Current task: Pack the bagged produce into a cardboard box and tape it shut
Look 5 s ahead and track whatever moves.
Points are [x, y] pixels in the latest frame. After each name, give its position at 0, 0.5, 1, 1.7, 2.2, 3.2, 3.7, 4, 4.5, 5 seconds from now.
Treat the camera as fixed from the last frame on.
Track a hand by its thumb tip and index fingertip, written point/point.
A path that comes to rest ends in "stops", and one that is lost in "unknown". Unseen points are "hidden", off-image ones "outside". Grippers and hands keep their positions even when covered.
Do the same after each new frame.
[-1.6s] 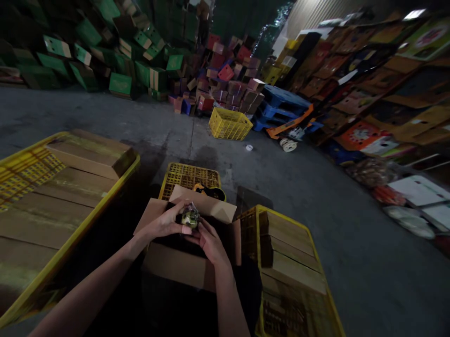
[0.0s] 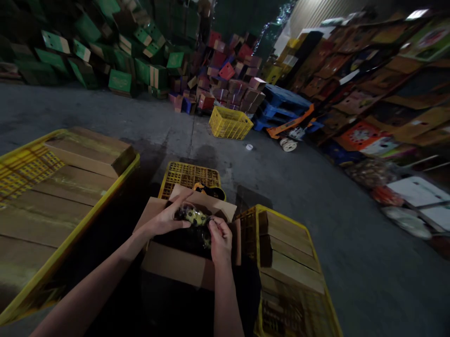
bagged yellow-green spotted fruit: [195, 217] [196, 217] [198, 216] [195, 217] [193, 221] [196, 229] hidden hidden hidden hidden
bagged yellow-green spotted fruit: hidden hidden hidden hidden hidden hidden [203, 230] [209, 229] [209, 224] [208, 222]
left hand: [191, 223]/[192, 190] [190, 224]/[194, 194] [192, 229]/[197, 201] [190, 222]/[194, 200] [190, 219]/[194, 205] [187, 210]/[191, 203] [196, 236]/[187, 239] [200, 228]/[187, 235] [187, 240]/[190, 238] [196, 235]/[202, 222]
right hand: [211, 221]/[210, 218] [209, 219]/[206, 211] [203, 223]/[207, 212] [196, 227]/[206, 206] [189, 231]/[194, 213] [200, 229]/[198, 214] [212, 221]/[210, 217] [222, 223]/[221, 222] [226, 225]/[226, 225] [225, 225]/[224, 223]

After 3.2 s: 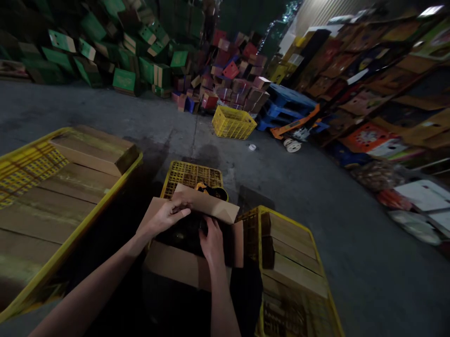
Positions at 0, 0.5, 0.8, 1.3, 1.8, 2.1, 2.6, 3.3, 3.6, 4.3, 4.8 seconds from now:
bagged yellow-green spotted fruit: hidden [205, 231] [211, 229] [212, 225] [210, 223] [205, 219] [200, 220] [194, 229] [193, 226] [201, 229] [197, 220]
left hand: [190, 210]/[193, 203] [198, 236]/[189, 239] [202, 229]/[189, 235] [189, 240]/[192, 238] [198, 236]/[205, 223] [198, 220]/[200, 212] [197, 224]/[198, 211] [198, 218]/[199, 222] [194, 213]/[194, 217] [192, 224]/[200, 202] [197, 222]/[199, 209]
right hand: [202, 229]/[200, 214] [215, 222]/[212, 218] [224, 224]/[223, 223] [229, 227]/[228, 226] [228, 226]/[227, 224] [217, 225]/[220, 217] [211, 223]/[212, 214] [202, 226]/[201, 226] [204, 225]/[202, 222] [210, 222]/[206, 218] [205, 224]/[207, 212]

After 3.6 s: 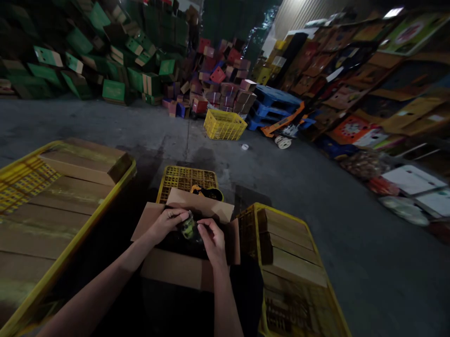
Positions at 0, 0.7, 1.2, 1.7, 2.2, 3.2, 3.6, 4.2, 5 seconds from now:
bagged yellow-green spotted fruit: [188, 227] [197, 230] [192, 221] [195, 219] [193, 214] [186, 216] [188, 219] [192, 218] [190, 231]
left hand: [189, 214]/[190, 218] [187, 225]/[194, 204] [191, 222]/[193, 210] [190, 222]/[192, 208] [186, 216]/[187, 205] [183, 207]/[182, 209] [184, 207]/[184, 211] [186, 209]/[183, 214] [192, 220]/[189, 221]
right hand: [199, 225]/[197, 223] [205, 222]/[201, 219] [200, 224]/[201, 213] [199, 225]/[200, 213] [202, 223]/[203, 212] [197, 228]/[200, 215] [201, 225]/[200, 221] [209, 221]/[209, 213] [195, 228]/[196, 216]

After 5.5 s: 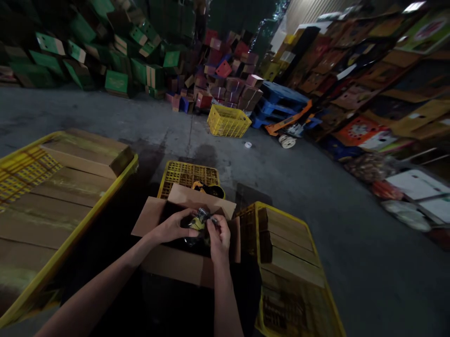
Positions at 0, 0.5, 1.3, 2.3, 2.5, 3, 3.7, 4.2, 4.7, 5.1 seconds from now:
left hand: [198, 234]/[201, 214] [198, 236]/[204, 219] [194, 224]/[196, 212] [193, 215]/[192, 216] [192, 214]/[192, 215] [192, 215]/[193, 207] [180, 201]/[190, 201] [188, 217]/[190, 200] unknown

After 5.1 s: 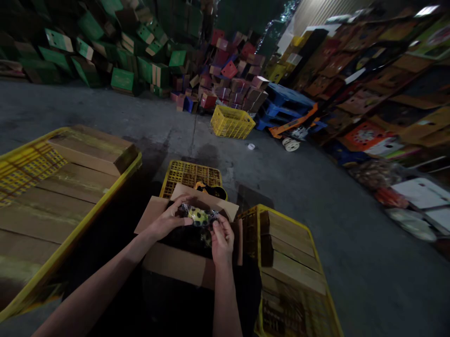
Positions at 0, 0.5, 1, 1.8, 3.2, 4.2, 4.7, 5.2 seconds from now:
bagged yellow-green spotted fruit: [198, 217] [203, 218] [201, 216] [199, 216] [205, 214] [191, 224] hidden hidden
left hand: [193, 220]/[194, 197] [193, 221]/[197, 203] [195, 220]/[194, 213] [193, 214]/[193, 210] [191, 211]/[198, 207] [179, 200]/[184, 196] [190, 202]/[197, 204] [194, 210]/[193, 215]
right hand: [215, 221]/[214, 214] [218, 220]/[217, 217] [209, 220]/[211, 209] [206, 222]/[208, 212] [217, 217]/[210, 221] [199, 224]/[197, 223] [208, 223]/[207, 215] [208, 221]/[204, 218]

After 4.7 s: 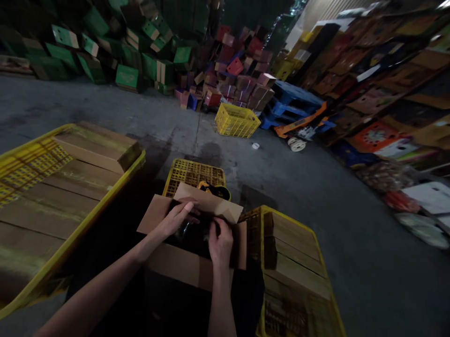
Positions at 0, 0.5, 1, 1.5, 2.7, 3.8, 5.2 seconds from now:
bagged dark green fruit: hidden hidden [209, 229] [203, 219] [205, 221] [204, 216] [199, 225]
left hand: [194, 202]/[201, 204] [197, 210]/[196, 215] [199, 216]/[202, 212] [192, 206]/[193, 212] [199, 215]/[202, 210] [198, 213]/[201, 203] [193, 208]/[195, 212]
right hand: [211, 223]/[210, 216] [211, 222]/[207, 219] [220, 226]/[217, 225] [217, 226]/[216, 214] [217, 220]/[212, 216] [213, 222]/[215, 210] [214, 222]/[210, 228]

